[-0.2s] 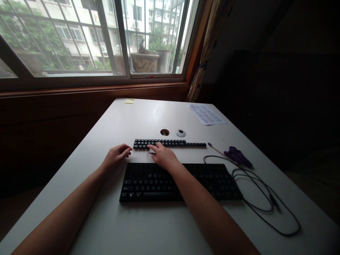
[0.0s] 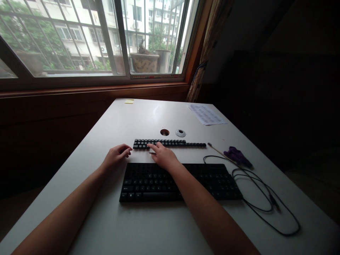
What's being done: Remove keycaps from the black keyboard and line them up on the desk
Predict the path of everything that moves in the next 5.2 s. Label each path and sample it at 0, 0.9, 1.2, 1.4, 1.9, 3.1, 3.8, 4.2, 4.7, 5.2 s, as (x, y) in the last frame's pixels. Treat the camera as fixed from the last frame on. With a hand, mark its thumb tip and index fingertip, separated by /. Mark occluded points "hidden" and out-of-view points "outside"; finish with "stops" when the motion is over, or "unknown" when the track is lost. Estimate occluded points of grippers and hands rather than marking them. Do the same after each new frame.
wire keycap puller: (154, 154) (154, 154) (154, 154) (154, 154) (161, 146) (183, 169) (182, 165) (182, 166) (183, 163) (183, 160)
left hand: (131, 149)/(132, 151) (131, 149)/(132, 151) (131, 149)/(132, 151) (131, 149)/(132, 151) (131, 150)/(132, 151) (137, 164)/(138, 164) (138, 167)/(138, 165) stops
right hand: (153, 155)/(149, 144) (153, 155)/(149, 146) (153, 156)/(149, 146) (153, 156)/(149, 145) (154, 145)/(154, 148) (179, 166)/(180, 172) (174, 165)/(176, 171) (179, 161)/(177, 167) (183, 157)/(178, 160) (179, 160)/(179, 157)

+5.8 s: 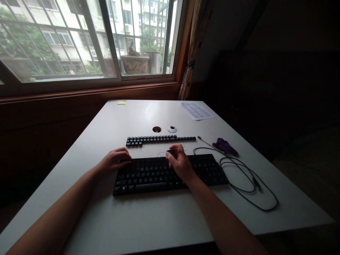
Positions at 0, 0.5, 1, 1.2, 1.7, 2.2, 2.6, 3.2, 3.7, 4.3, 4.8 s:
wire keycap puller: (172, 153) (164, 153) (142, 160) (144, 161) (151, 155) (154, 150) (153, 151) (153, 150) (154, 150) (161, 149) (157, 150)
black keycap: hidden hidden (140, 171) (140, 171) (142, 167) (143, 161) (141, 160) (139, 156) (140, 155) (137, 153) (135, 151)
left hand: (130, 162)/(131, 161) (130, 162)/(131, 162) (130, 163)/(131, 161) (130, 162)/(130, 161) (131, 162)/(129, 162) (140, 167)/(139, 160) (140, 163)/(140, 159) (138, 159)/(141, 156) (139, 159)/(139, 154) (138, 155)/(135, 151) (134, 153)/(137, 149)
right hand: (167, 153)/(170, 149) (161, 155)/(163, 155) (140, 163)/(144, 165) (142, 163)/(145, 164) (148, 157)/(151, 161) (152, 150)/(154, 155) (151, 151)/(153, 156) (152, 150)/(154, 156) (153, 150)/(155, 154) (158, 151)/(157, 151) (158, 153)/(153, 152)

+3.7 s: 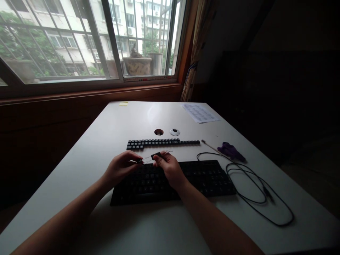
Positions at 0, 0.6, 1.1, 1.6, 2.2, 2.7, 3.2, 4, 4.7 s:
wire keycap puller: (156, 156) (164, 155) (159, 156) (158, 160) (153, 165) (159, 158) (155, 152) (155, 153) (152, 151)
black keycap: (141, 161) (138, 159) (136, 157) (137, 158) (139, 165) (145, 156) (147, 150) stops
left hand: (139, 165)/(139, 160) (138, 162)/(136, 157) (135, 159)/(137, 155) (137, 162)/(136, 155) (139, 170)/(135, 164) (133, 163)/(135, 161) (127, 168)/(129, 165) stops
right hand: (154, 156)/(157, 160) (160, 157)/(159, 157) (161, 158)/(154, 157) (157, 160)/(151, 158) (145, 168)/(141, 162) (148, 159)/(146, 154) (148, 151)/(147, 148) (150, 152)/(146, 151) (150, 150)/(146, 148)

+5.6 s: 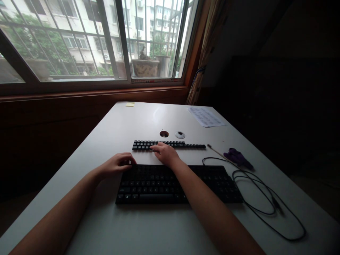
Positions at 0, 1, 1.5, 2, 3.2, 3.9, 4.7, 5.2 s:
wire keycap puller: (157, 152) (156, 152) (155, 153) (153, 156) (153, 155) (153, 155) (169, 145) (157, 167)
right hand: (155, 152)/(150, 148) (156, 153)/(151, 147) (156, 154)/(151, 146) (156, 154)/(149, 148) (156, 155)/(150, 148) (156, 155)/(150, 148) (165, 139)/(160, 146) (149, 166)/(153, 174)

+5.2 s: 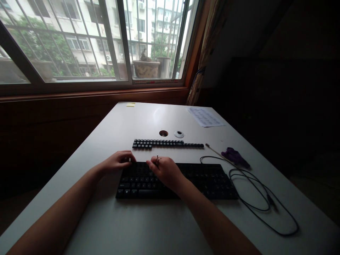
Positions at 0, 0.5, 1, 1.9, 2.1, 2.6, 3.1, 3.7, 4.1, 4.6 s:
wire keycap puller: (156, 164) (159, 160) (158, 160) (160, 159) (161, 159) (158, 163) (161, 160) (158, 161) (160, 159) (164, 153)
black keycap: hidden hidden (154, 174) (154, 174) (154, 174) (154, 174) (154, 172) (149, 170) (148, 170) (143, 164)
left hand: (133, 163)/(135, 163) (133, 163)/(135, 163) (133, 163)/(135, 163) (133, 163)/(135, 163) (133, 163)/(135, 163) (133, 163)/(136, 163) (136, 163)/(140, 161) (145, 172)/(151, 170) (145, 172)/(151, 170) (145, 167)/(146, 164)
right hand: (148, 162)/(152, 170) (152, 157)/(154, 167) (155, 155)/(156, 163) (157, 154)/(157, 164) (160, 152)/(158, 162) (153, 162)/(154, 169) (158, 156)/(157, 164) (163, 151)/(158, 159) (164, 148)/(159, 157) (171, 145)/(165, 151)

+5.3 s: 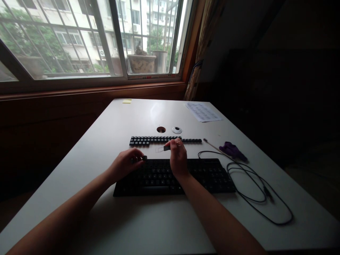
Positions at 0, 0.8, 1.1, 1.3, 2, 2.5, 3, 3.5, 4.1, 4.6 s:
wire keycap puller: (167, 148) (157, 159) (157, 159) (160, 156) (157, 148) (157, 150) stops
black keycap: (144, 158) (144, 159) (146, 158) (149, 153) (152, 148) (151, 147) stops
left hand: (143, 162)/(143, 159) (143, 163)/(142, 158) (143, 162)/(143, 159) (140, 157)/(142, 156) (137, 163)/(140, 163) stops
right hand: (173, 142)/(167, 147) (149, 161)/(146, 156) (150, 161)/(147, 156) (153, 156)/(151, 153) (154, 149)/(154, 147) (154, 150)/(152, 149) (155, 148)/(152, 146) stops

